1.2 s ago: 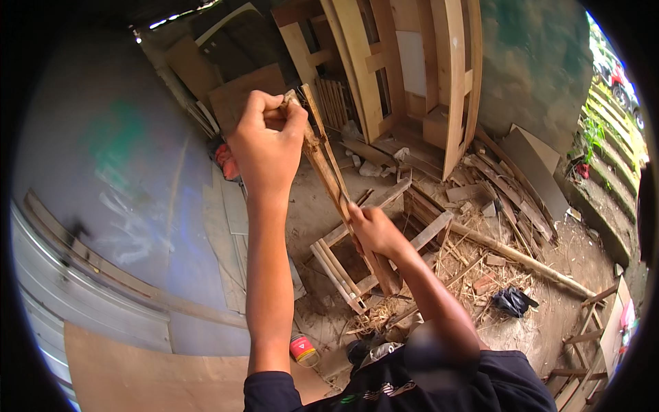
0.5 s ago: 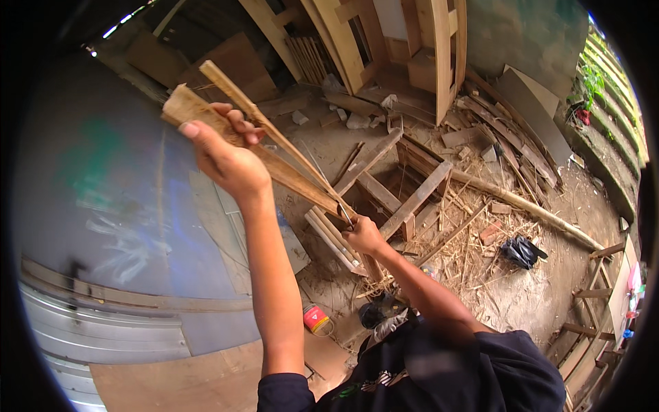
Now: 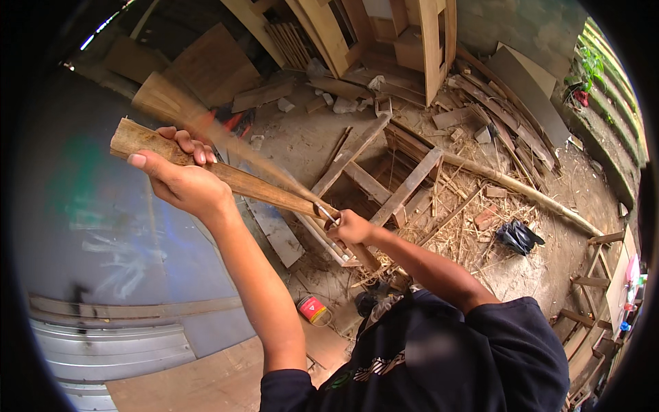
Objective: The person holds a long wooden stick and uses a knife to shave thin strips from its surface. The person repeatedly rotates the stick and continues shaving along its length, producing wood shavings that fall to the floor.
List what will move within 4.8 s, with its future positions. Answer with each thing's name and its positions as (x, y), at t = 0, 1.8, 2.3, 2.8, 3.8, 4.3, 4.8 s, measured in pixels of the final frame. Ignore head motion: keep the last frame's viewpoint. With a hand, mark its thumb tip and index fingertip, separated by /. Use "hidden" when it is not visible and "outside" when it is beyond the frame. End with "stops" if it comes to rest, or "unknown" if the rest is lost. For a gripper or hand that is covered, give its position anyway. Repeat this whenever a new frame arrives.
long split bamboo stick: (252, 187) (260, 174) (264, 183) (258, 191) (251, 195) (223, 213) (221, 220)
long knife with wooden handle: (327, 214) (359, 234) (335, 233) (361, 237) (379, 238) (412, 227) (408, 238)
thin bamboo strip: (237, 147) (231, 180) (409, 155) (444, 146) stops
left hand: (123, 160)/(177, 130) (123, 119)/(159, 108) (121, 122)/(151, 114) (115, 140)/(141, 130) (107, 168)/(134, 152) (122, 222)/(146, 177) (156, 195)/(174, 183)
right hand: (331, 235)/(331, 233) (370, 255)/(371, 253) (352, 250)/(356, 250) (370, 258)/(376, 258) (387, 260)/(392, 260) (419, 250)/(427, 252) (417, 265)/(426, 267)

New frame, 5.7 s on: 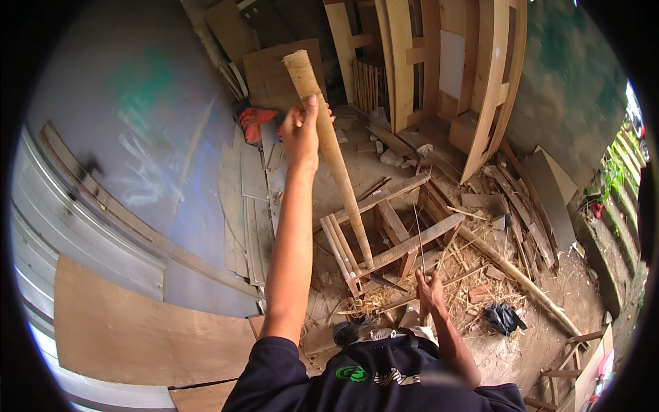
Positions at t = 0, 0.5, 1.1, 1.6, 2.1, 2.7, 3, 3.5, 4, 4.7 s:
long split bamboo stick: (338, 170) (313, 160) (297, 167) (299, 178) (300, 182) (301, 182) (300, 185) (293, 196) (302, 190) (295, 193)
long knife with wooden handle: (421, 249) (365, 164) (356, 179) (313, 172) (280, 154) (299, 165) (312, 187) (354, 247) (323, 250) (345, 262)
left hand: (314, 97)/(320, 100) (276, 84)/(260, 79) (243, 79)/(256, 68) (229, 93)/(245, 88) (227, 113)/(242, 105) (219, 107)/(237, 101) (211, 106)/(229, 97) (189, 109)/(203, 101) (207, 93)/(218, 93) (202, 98)/(210, 100)
right hand: (417, 275)/(422, 280) (369, 214)/(367, 225) (361, 219)/(356, 232) (325, 218)/(319, 224) (301, 207)/(301, 224) (315, 212)/(317, 230) (325, 230)/(325, 244) (351, 261)/(350, 277) (343, 276)/(342, 282) (347, 283)/(347, 292)

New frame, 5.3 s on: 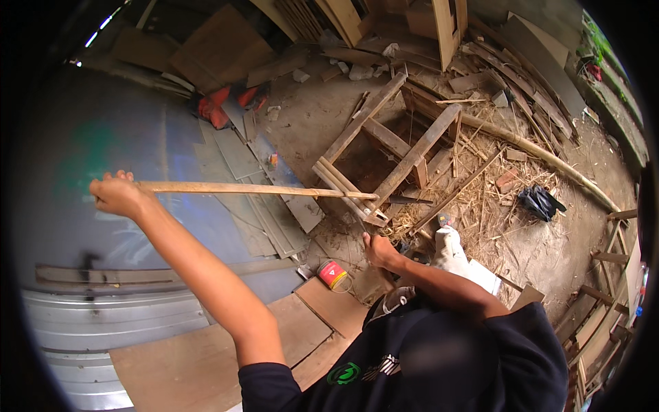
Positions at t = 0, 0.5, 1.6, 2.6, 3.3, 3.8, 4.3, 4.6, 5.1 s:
long split bamboo stick: (237, 188) (246, 189) (245, 194) (256, 203) (261, 202) (261, 200) (247, 184) (244, 190) (235, 198)
long knife with wooden handle: (355, 216) (369, 204) (322, 223) (374, 216) (392, 229) (389, 231) (371, 206) (289, 187) (266, 198)
left hand: (97, 183)/(109, 175) (92, 187)/(103, 177) (95, 206)/(119, 187) (83, 212)/(105, 196) (88, 204)/(107, 194) (92, 207)/(111, 193) (94, 190)/(117, 180) (90, 205)/(125, 186) (90, 229)/(127, 206)
right hand: (359, 238)/(367, 247) (384, 229)/(397, 230) (356, 245)/(366, 257) (389, 228)/(393, 240) (389, 230)/(392, 244) (388, 238)/(392, 250) (387, 225)/(394, 240) (321, 217)/(333, 225) (307, 221)/(316, 232)

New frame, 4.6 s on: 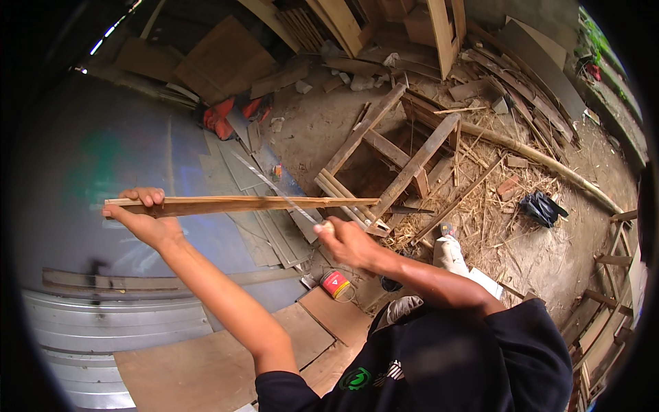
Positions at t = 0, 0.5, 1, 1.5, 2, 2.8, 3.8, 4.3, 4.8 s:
long split bamboo stick: (245, 204) (236, 212) (239, 212) (249, 209) (260, 220) (268, 223) (227, 205) (229, 214) (239, 215)
long knife with wooden handle: (288, 201) (267, 211) (307, 217) (354, 207) (351, 215) (396, 215) (286, 220) (279, 232) (346, 213)
left hand: (101, 216)/(133, 199) (101, 237)/(136, 218) (101, 239)/(134, 224) (96, 225)/(125, 213) (87, 224)/(112, 214) (101, 234)/(118, 244) (109, 243)/(141, 211) (112, 258)/(141, 228) (110, 261)/(138, 231)
right hand: (319, 229)/(331, 237) (306, 233)/(315, 244) (328, 228)/(335, 240) (361, 218)/(367, 235) (373, 220)/(378, 233) (406, 221)/(414, 233) (329, 243)/(332, 231) (334, 244)/(338, 241) (359, 239)/(364, 232)

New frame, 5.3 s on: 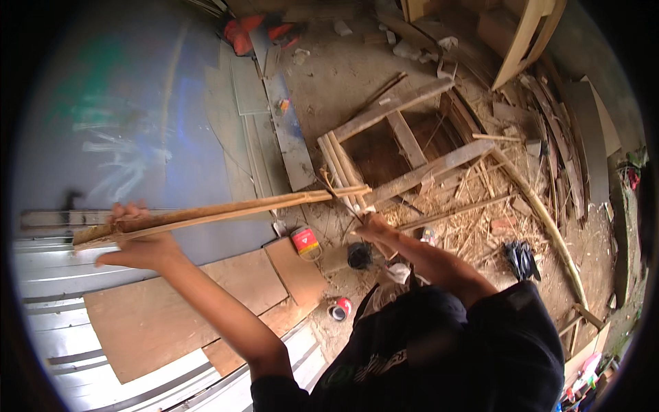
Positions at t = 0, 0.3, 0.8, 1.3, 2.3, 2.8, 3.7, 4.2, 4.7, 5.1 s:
long split bamboo stick: (229, 211) (241, 215) (278, 199) (276, 193) (274, 192) (274, 188) (277, 196) (296, 192) stops
long knife with wooden handle: (345, 205) (301, 209) (346, 210) (351, 206) (358, 212) (379, 202) (390, 215) (353, 208) (357, 212) (361, 208)
left hand: (101, 268)/(125, 225) (171, 253)/(203, 225) (204, 224)/(234, 206) (165, 199)/(195, 199) (160, 187)/(190, 188) (156, 179)/(186, 177) (144, 184)/(178, 165) (150, 178)/(184, 186) (142, 179)/(191, 173) (142, 182)/(187, 179)
right hand: (363, 231)/(366, 230) (341, 233)/(345, 230) (361, 233)/(366, 231) (375, 236)/(380, 231) (387, 229)/(389, 226) (387, 226)/(390, 227) (391, 227)/(395, 230) (384, 233)/(389, 234) (385, 235)/(389, 233) (390, 233)/(392, 233)

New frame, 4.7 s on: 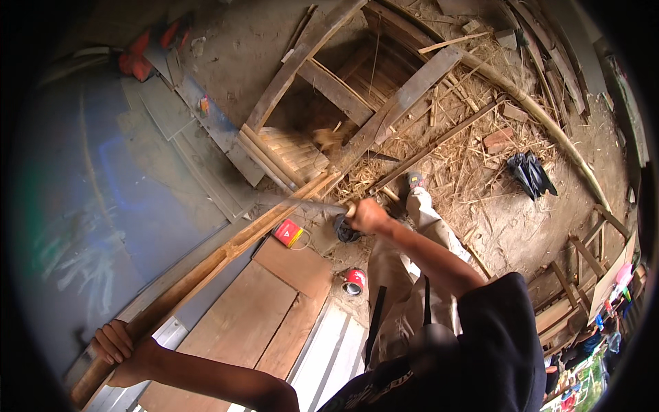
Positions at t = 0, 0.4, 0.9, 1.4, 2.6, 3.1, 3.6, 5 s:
long split bamboo stick: (216, 265) (217, 263) (185, 290) (212, 343) (268, 336) (274, 330) (225, 353) (182, 375)
long knife with wooden handle: (314, 205) (319, 195) (369, 185) (406, 174) (352, 363) (397, 331) (425, 238) (293, 261)
left hand: (98, 378)/(112, 357) (99, 377)/(115, 360) (115, 368)/(130, 348) (190, 399)/(191, 380) (241, 340)/(249, 344) (234, 344)/(231, 342) (199, 389)/(197, 375) outside/(160, 379)
right hand: (358, 219)/(363, 213) (364, 210)/(368, 208) (377, 217)/(384, 219) (382, 212)/(376, 214) (318, 371)/(269, 322) (345, 349)/(310, 271) (396, 240)/(390, 243) (311, 284)/(324, 274)

